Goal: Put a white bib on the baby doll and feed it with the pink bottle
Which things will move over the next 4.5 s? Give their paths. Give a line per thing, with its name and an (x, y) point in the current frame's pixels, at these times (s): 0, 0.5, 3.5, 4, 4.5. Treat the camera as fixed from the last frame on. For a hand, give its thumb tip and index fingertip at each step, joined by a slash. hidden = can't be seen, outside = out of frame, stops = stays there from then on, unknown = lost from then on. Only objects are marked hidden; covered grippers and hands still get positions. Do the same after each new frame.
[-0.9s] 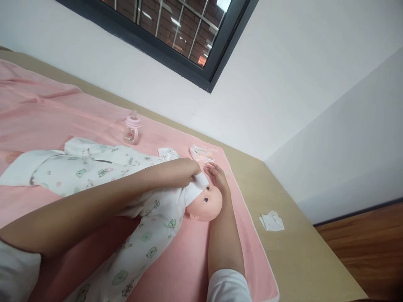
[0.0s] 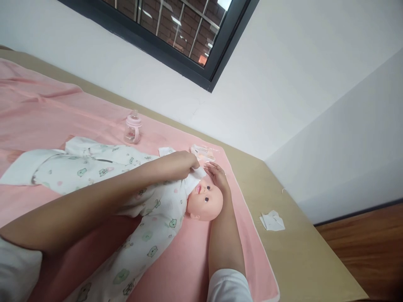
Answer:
white wiping tissue: (196, 175) (198, 155) (205, 152) stops
pink baby bottle: (133, 128) (133, 128) (134, 127) (137, 110) (185, 135)
left hand: (181, 169)/(185, 172) (184, 152)/(195, 156) (134, 133)/(137, 117) (144, 115)/(140, 103) (181, 142)/(194, 111)

